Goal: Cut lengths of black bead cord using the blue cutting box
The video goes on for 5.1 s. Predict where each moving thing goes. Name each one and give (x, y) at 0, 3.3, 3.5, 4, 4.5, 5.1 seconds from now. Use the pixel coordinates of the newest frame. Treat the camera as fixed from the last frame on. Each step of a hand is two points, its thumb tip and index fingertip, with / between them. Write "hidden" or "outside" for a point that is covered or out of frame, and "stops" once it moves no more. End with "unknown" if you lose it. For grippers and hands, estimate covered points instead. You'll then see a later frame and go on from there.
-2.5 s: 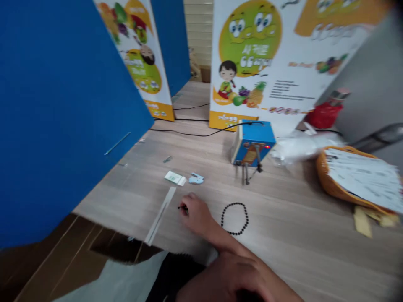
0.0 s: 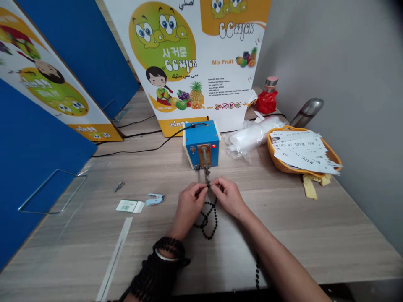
long black bead cord: (258, 272) outside outside outside (301, 254) (281, 235)

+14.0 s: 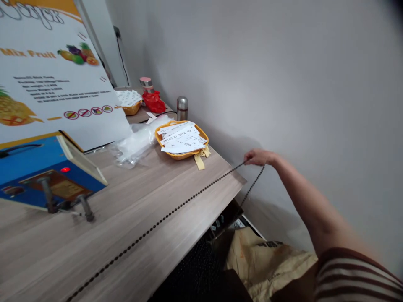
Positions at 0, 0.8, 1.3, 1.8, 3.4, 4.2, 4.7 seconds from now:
long black bead cord: (173, 211) (182, 209) (184, 213) (102, 299) (151, 238) hidden hidden
cut length of black bead cord: hidden hidden hidden hidden outside (107, 291) outside
right hand: (244, 163)/(250, 162) (232, 165)/(232, 165) (235, 167)/(236, 169) (116, 214)/(121, 215) (107, 207)/(112, 209) outside outside

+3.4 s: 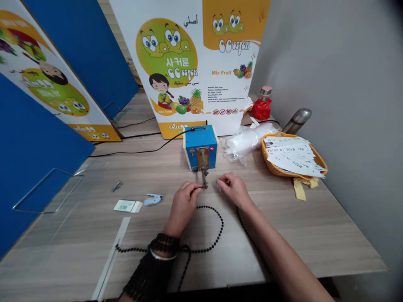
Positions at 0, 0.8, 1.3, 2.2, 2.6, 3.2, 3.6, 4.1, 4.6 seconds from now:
cut length of black bead cord: (208, 247) (208, 242) (192, 252) (206, 244) (214, 229) (214, 226) (214, 227) (214, 227) (218, 237)
right hand: (220, 182)/(222, 185) (124, 264)/(127, 261) (121, 254)/(119, 255) (214, 211)/(213, 213) (216, 182)/(214, 184) (210, 183)/(208, 184) (210, 183)/(208, 185) (210, 185)/(208, 187) (212, 200)/(211, 196)

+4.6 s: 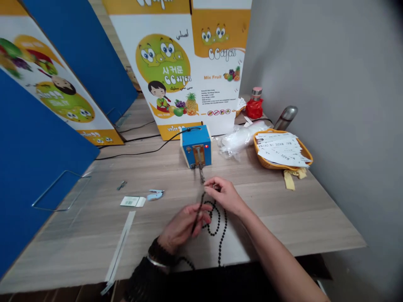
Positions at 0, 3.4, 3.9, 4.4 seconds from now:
left hand: (201, 213)/(208, 211) outside outside outside

